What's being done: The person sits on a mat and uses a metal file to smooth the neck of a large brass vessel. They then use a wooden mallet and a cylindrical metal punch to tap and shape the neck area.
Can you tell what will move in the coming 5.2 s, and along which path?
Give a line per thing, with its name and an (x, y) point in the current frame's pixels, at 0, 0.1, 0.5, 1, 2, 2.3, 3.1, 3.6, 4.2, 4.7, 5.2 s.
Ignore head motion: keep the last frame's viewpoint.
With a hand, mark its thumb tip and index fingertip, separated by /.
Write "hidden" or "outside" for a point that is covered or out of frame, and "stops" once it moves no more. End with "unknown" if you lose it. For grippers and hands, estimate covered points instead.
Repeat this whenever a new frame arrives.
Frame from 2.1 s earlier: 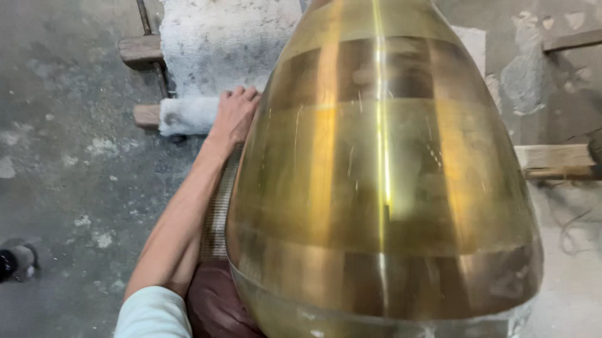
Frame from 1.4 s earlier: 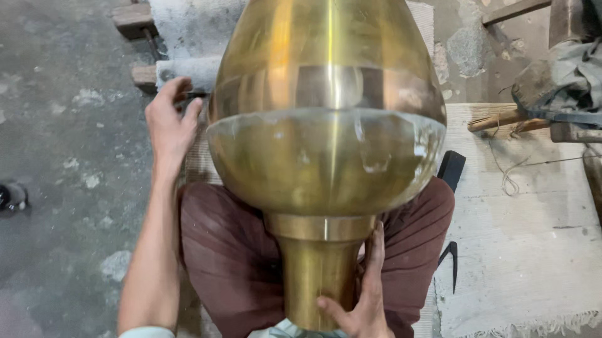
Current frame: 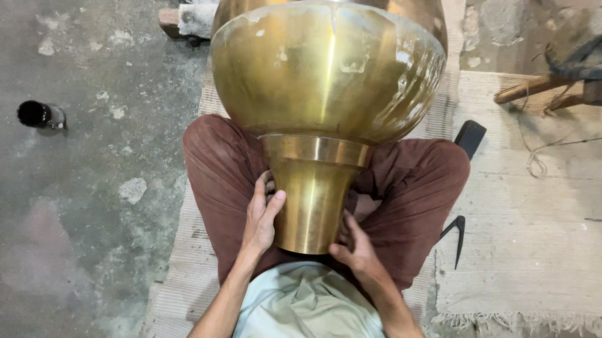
large brass vessel: (326, 89) (327, 92) (328, 92) (329, 95) (310, 103) stops
orange-handled metal punch: hidden hidden hidden hidden hidden hidden (246, 206) (264, 194) (290, 179) (293, 187) (292, 188)
flat wooden mallet: hidden hidden hidden hidden hidden hidden (514, 267) (470, 228) (465, 198) (435, 168) (399, 156)
left hand: (280, 192)/(271, 170) (275, 190)/(264, 170) (253, 188)/(255, 175) (275, 203)/(277, 189) (232, 217)/(220, 196) (240, 214)/(233, 195) (232, 191)/(240, 177) (277, 195)/(265, 172) (305, 185)/(290, 167) (309, 188)/(290, 176) (309, 190)/(290, 177)
right hand: (332, 246)/(341, 203) (360, 241)/(369, 204) (471, 235)/(487, 226) (337, 235)/(332, 201) (404, 249)/(436, 236) (402, 247)/(421, 234) (483, 285)/(477, 263) (406, 264)/(411, 262) (424, 252)/(433, 260) (440, 226)/(459, 218) (459, 204)/(464, 169)

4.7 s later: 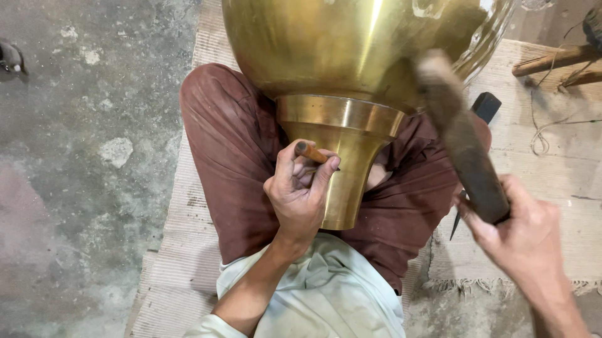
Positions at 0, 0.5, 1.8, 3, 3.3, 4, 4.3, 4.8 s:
orange-handled metal punch: (317, 156) (315, 157) (339, 146) (384, 158) (393, 169) (394, 186) (393, 186) (391, 181)
flat wooden mallet: (463, 141) (428, 126) (373, 90) (502, 180) (459, 223) (439, 214) (439, 222) (446, 208)
left hand: (335, 158)/(314, 143) (335, 159)/(314, 144) (347, 160)/(337, 130) (375, 176)/(399, 144) (373, 185)/(412, 161) (370, 189)/(405, 186) (371, 191)/(393, 183) (369, 188)/(395, 181)
right hand: (461, 201)/(481, 193) (489, 180)/(503, 144) (472, 140)/(467, 110) (430, 227)/(441, 229) (409, 252)/(420, 256) (424, 251)/(435, 246) (417, 255)/(430, 248) (426, 248)/(435, 242)

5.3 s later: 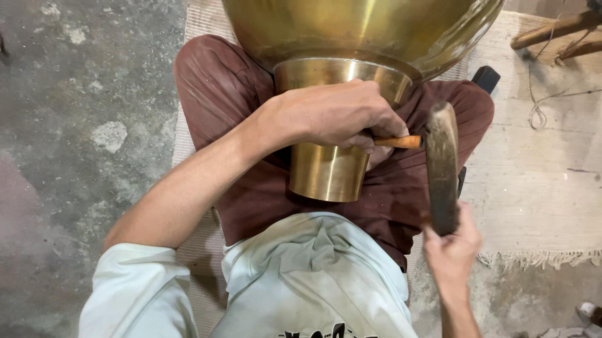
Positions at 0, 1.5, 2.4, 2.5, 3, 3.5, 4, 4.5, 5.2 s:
orange-handled metal punch: (394, 142) (380, 117) (359, 106) (358, 107) (374, 114) (362, 109) (351, 106) (343, 109) (338, 116)
flat wooden mallet: (442, 171) (560, 128) (574, 164) (571, 163) (514, 116) (535, 89) (518, 49) (466, 54) (393, 75)
left hand: (373, 154)/(399, 140) (369, 136)/(387, 104) (359, 131)/(364, 87) (360, 131)/(365, 86) (361, 134)/(375, 98) (357, 131)/(365, 92) (353, 132)/(352, 94) (347, 132)/(336, 96) (347, 137)/(332, 102)
right hand: (432, 217)/(440, 209) (484, 178)/(498, 163) (532, 155)/(565, 131) (524, 154)/(562, 127) (485, 149)/(497, 139) (486, 139)/(496, 96) (489, 129)/(473, 95) (488, 110)/(474, 78) (475, 112)/(451, 77)

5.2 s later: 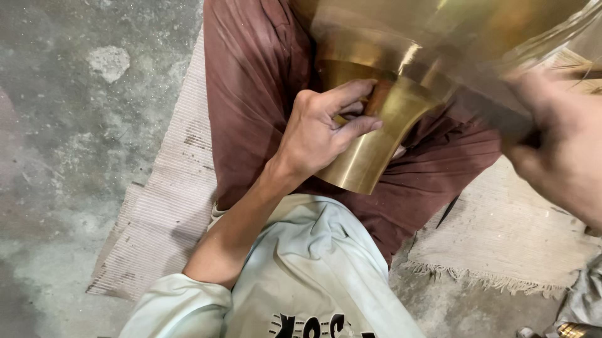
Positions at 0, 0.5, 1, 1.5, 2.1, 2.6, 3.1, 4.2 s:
orange-handled metal punch: (376, 100) (369, 102) (364, 103) (363, 109) (353, 114) (354, 122) (353, 125) (354, 133)
flat wooden mallet: (442, 70) (538, 59) (544, 53) (521, 53) (527, 56) (498, 65) (432, 71) (459, 76)
left hand: (380, 125)/(374, 83) (375, 128)/(364, 91) (375, 124)/(364, 89) (372, 131)/(361, 99) (367, 132)/(354, 109) (368, 137)/(359, 113) (367, 140)/(358, 120) (370, 149)/(361, 132)
right hand: (517, 131)/(505, 88) (499, 109)/(504, 42) (492, 106)/(473, 84) (502, 105)/(481, 75) (488, 105)/(466, 53) (502, 131)/(474, 83) (489, 118)/(468, 78) (479, 123)/(470, 87)

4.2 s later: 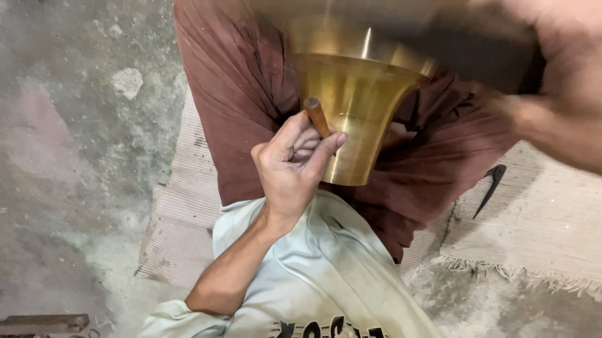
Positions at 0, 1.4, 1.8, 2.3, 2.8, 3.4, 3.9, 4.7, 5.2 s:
orange-handled metal punch: (320, 120) (331, 135) (334, 141) (342, 155) (341, 150) (330, 151) (339, 93) (428, 112) (431, 137)
flat wooden mallet: (433, 38) (432, 44) (381, 104) (380, 126) (378, 124) (384, 101) (564, 123) (437, 155) (441, 187)
left hand: (339, 136)/(326, 118) (349, 145)/(337, 132) (352, 146)/(337, 137) (354, 156)/(340, 126) (354, 158)/(339, 135) (339, 155)/(324, 150) (356, 119)/(359, 73) (404, 129)/(450, 93) (407, 145)/(448, 138)
right hand: (467, 91)/(448, 48) (483, 108)/(458, 59) (486, 116)/(451, 75) (492, 127)/(461, 94) (483, 144)/(460, 111) (481, 151)/(485, 114) (490, 164)/(489, 161) (416, 205)/(439, 191) (434, 222)/(453, 213)

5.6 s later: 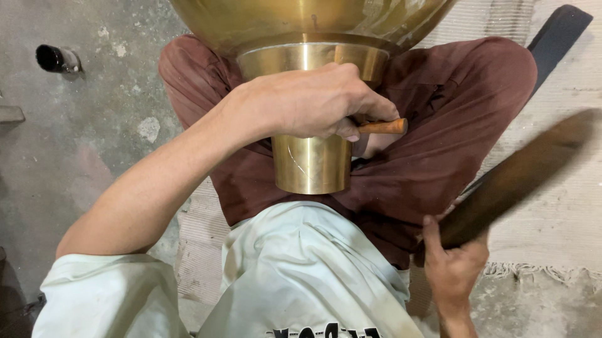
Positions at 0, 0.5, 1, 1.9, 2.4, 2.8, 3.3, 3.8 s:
orange-handled metal punch: (380, 128) (374, 118) (357, 107) (347, 100) (283, 106) (291, 125) (290, 137) hidden
flat wooden mallet: (508, 183) (500, 175) (507, 144) (544, 86) (503, 90) (445, 84) (397, 116) (388, 124)
left hand: (356, 143)/(402, 116) (353, 135)/(392, 102) (344, 125)/(367, 86) (341, 124)/(355, 82) (303, 107)/(282, 87) (310, 120)/(286, 109) (306, 123)/(290, 118) (300, 133)/(294, 135)
right hand: (435, 217)/(451, 211) (446, 208)/(465, 191) (484, 188)/(504, 171) (483, 173)/(505, 146) (496, 165)/(526, 131) (506, 144)/(519, 105) (516, 142)/(514, 88) (529, 123)/(496, 81)

